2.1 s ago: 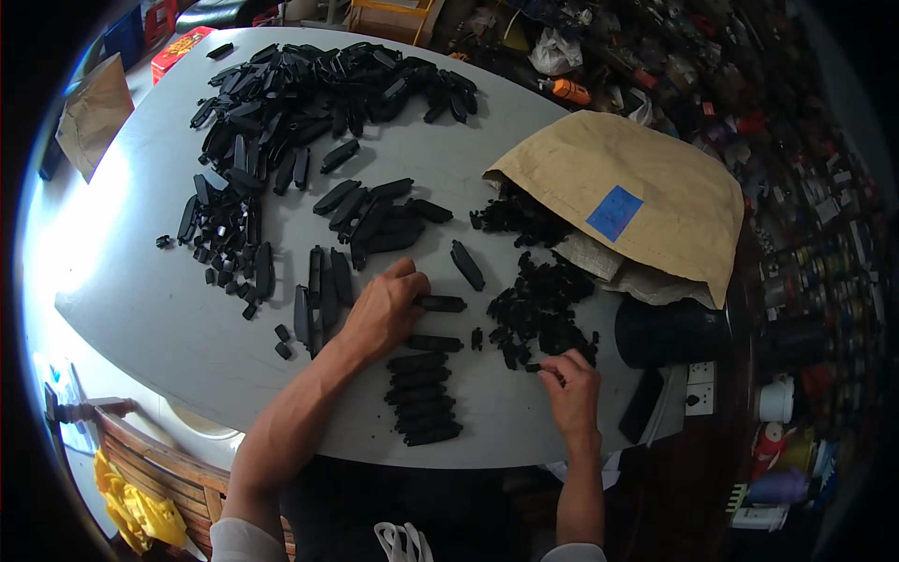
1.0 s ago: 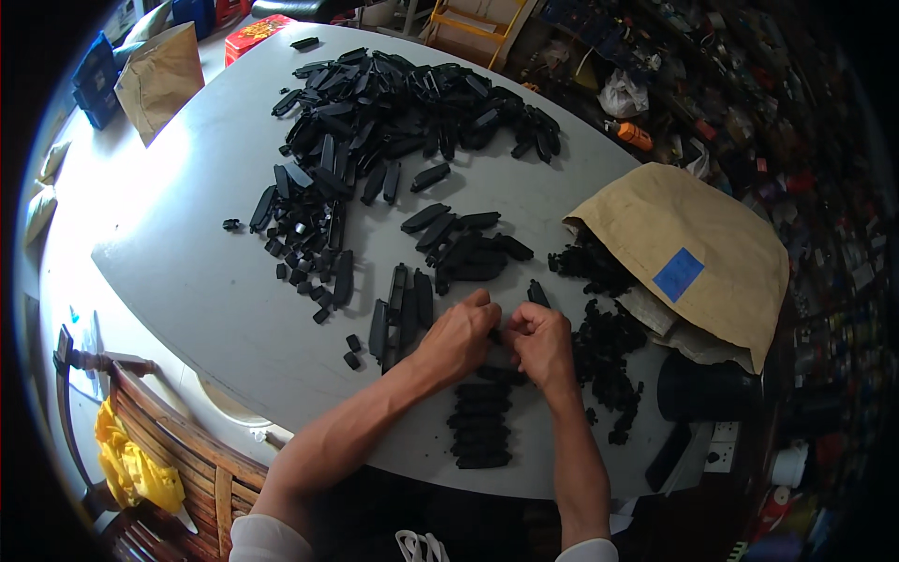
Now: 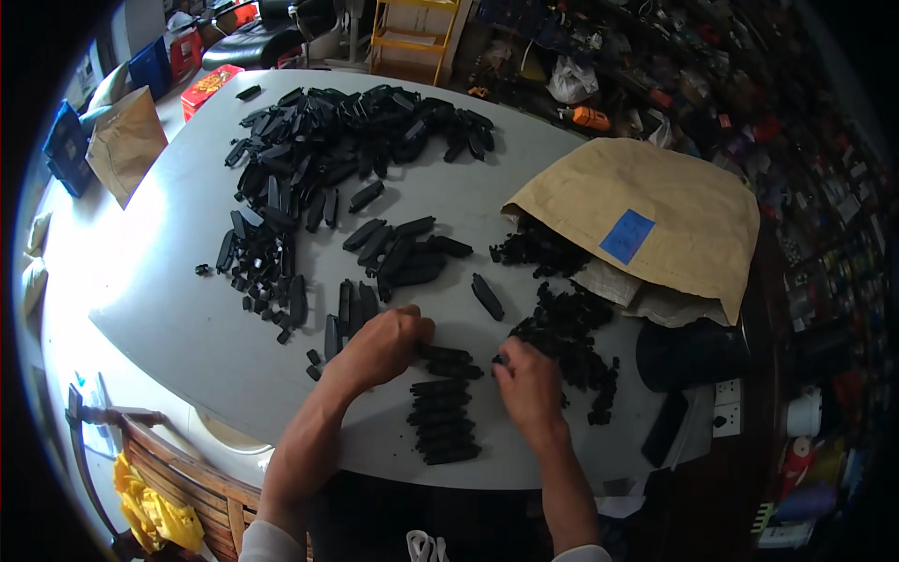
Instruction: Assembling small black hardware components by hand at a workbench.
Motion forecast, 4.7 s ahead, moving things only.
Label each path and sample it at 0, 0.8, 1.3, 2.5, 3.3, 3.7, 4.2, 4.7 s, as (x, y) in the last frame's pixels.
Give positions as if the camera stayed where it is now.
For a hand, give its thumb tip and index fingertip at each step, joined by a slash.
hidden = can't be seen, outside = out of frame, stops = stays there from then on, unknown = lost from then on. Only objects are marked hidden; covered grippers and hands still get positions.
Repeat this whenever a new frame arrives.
black oblong plastic housing: (487, 296) (465, 297) (447, 317) (433, 320) (443, 322) stops
small black plastic clip: (499, 360) (514, 340) (475, 316) hidden hidden hidden hidden hidden
left hand: (410, 354)/(418, 340) (463, 310)/(469, 293) (434, 322)/(437, 302) (423, 331)/(433, 310) (424, 331)/(430, 311) (429, 332)/(433, 313) stops
right hand: (500, 364)/(508, 356) (509, 345)/(515, 335) (478, 323)/(478, 311) (458, 313)/(453, 311) (596, 392)/(603, 386) (548, 355)/(552, 351) (461, 316)/(460, 306) (451, 315)/(454, 315)

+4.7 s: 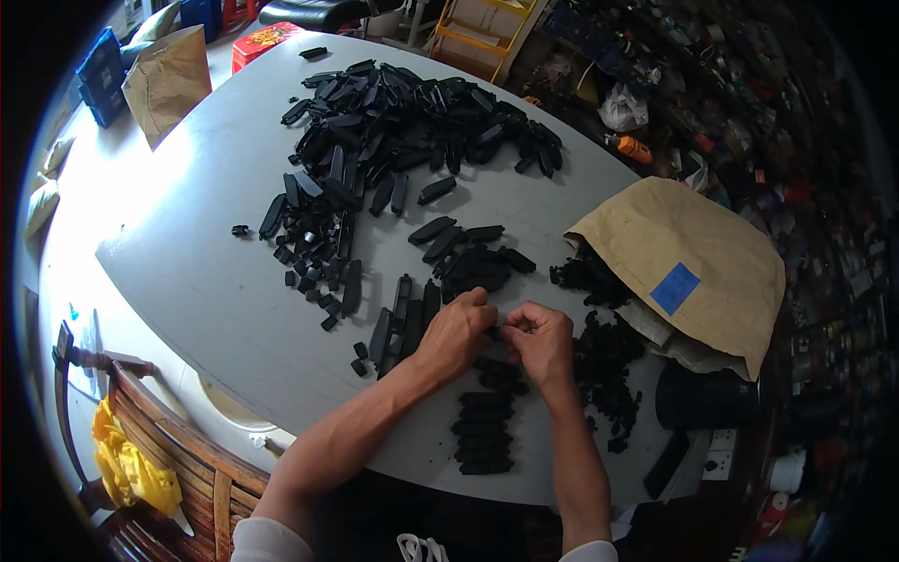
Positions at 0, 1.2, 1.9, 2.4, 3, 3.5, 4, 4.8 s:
black oblong plastic housing: (515, 260) (535, 261) (514, 297) (523, 305) (508, 310) (505, 318) stops
small black plastic clip: hidden hidden hidden (556, 317) (546, 321) (530, 322) (516, 314) hidden
left hand: (483, 341)/(486, 326) (463, 326)/(486, 303) (503, 318)/(518, 273) (501, 314)/(533, 282) (500, 312)/(504, 292) (482, 322)/(489, 305) (484, 323)/(488, 309) (486, 323)/(490, 312)
right hand: (503, 326)/(507, 328) (522, 277)/(534, 266) (575, 336)/(584, 337) (556, 323)/(561, 317) (540, 324)/(541, 311) (531, 326)/(528, 309) (515, 303)/(521, 317) (518, 310)/(528, 313)

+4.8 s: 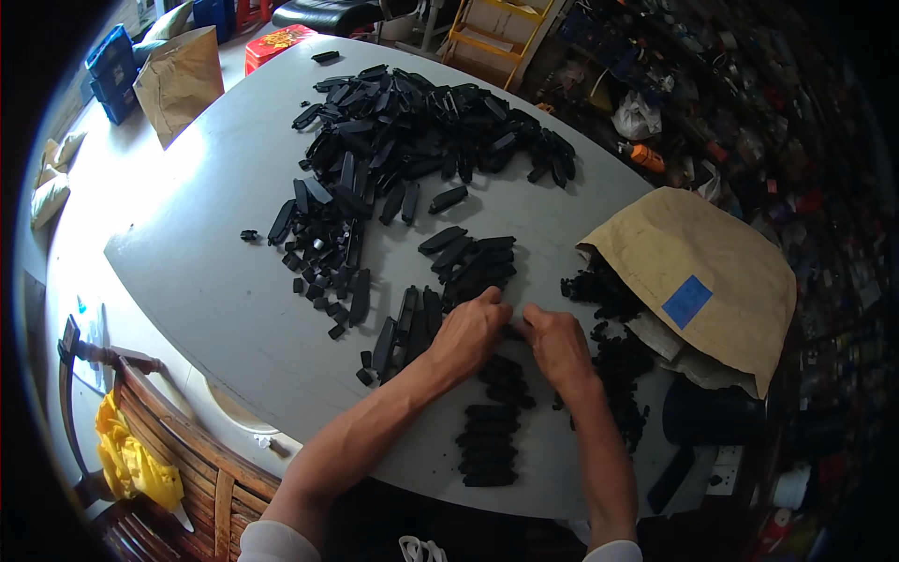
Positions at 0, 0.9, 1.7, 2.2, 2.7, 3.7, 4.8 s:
right hand: (527, 321)/(537, 324) (607, 363)/(605, 362) (632, 406)/(634, 402) (640, 435)/(643, 434) (629, 429)/(634, 420) (544, 338)/(546, 337) (515, 322)/(532, 321)

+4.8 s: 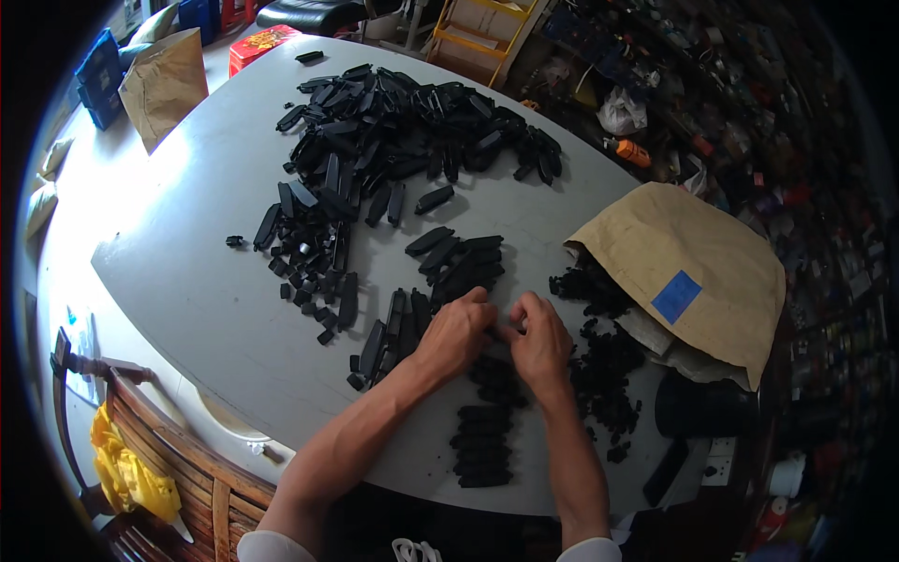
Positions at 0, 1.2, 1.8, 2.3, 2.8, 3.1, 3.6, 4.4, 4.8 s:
black oblong plastic housing: (497, 333) (504, 362) stops
black oblong plastic housing: (476, 282) (495, 314) (502, 316) (510, 316) (508, 325) stops
small black plastic clip: hidden (556, 346) (555, 324) (521, 314) hidden hidden hidden hidden hidden
left hand: (482, 336)/(486, 324) (490, 309)/(494, 301) (486, 320)/(495, 304) (490, 321)/(492, 307) (487, 323)/(491, 313) (486, 326)/(497, 312) (488, 335)/(495, 318) stops
right hand: (506, 322)/(523, 320) (565, 353)/(564, 343) (558, 322)/(559, 318) (512, 321)/(512, 306) (517, 319)/(520, 312) (522, 313)/(515, 312) (595, 399)/(598, 394) (625, 417)/(628, 412) (606, 412)/(613, 404)

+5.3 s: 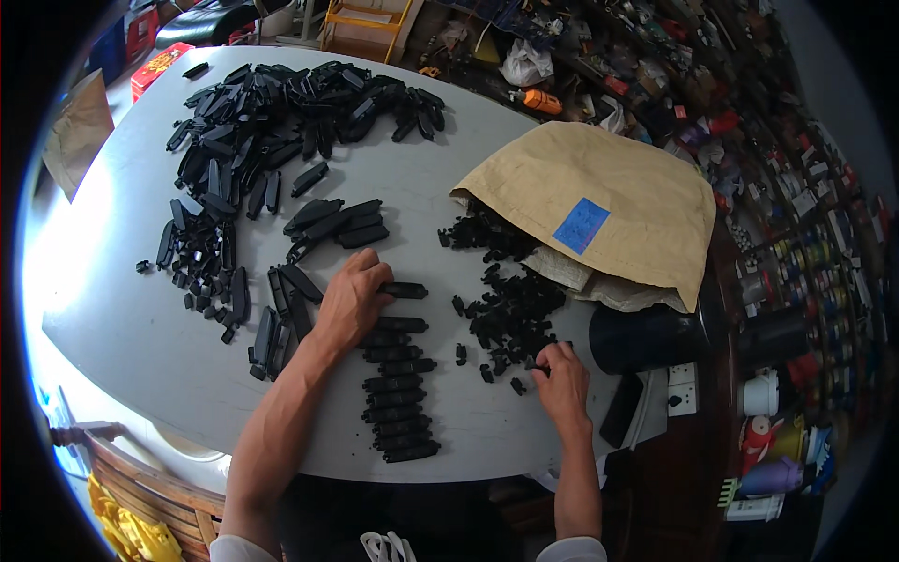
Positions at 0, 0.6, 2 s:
right hand: (538, 371)/(542, 357) (536, 337)/(539, 336) (397, 278)/(402, 278)

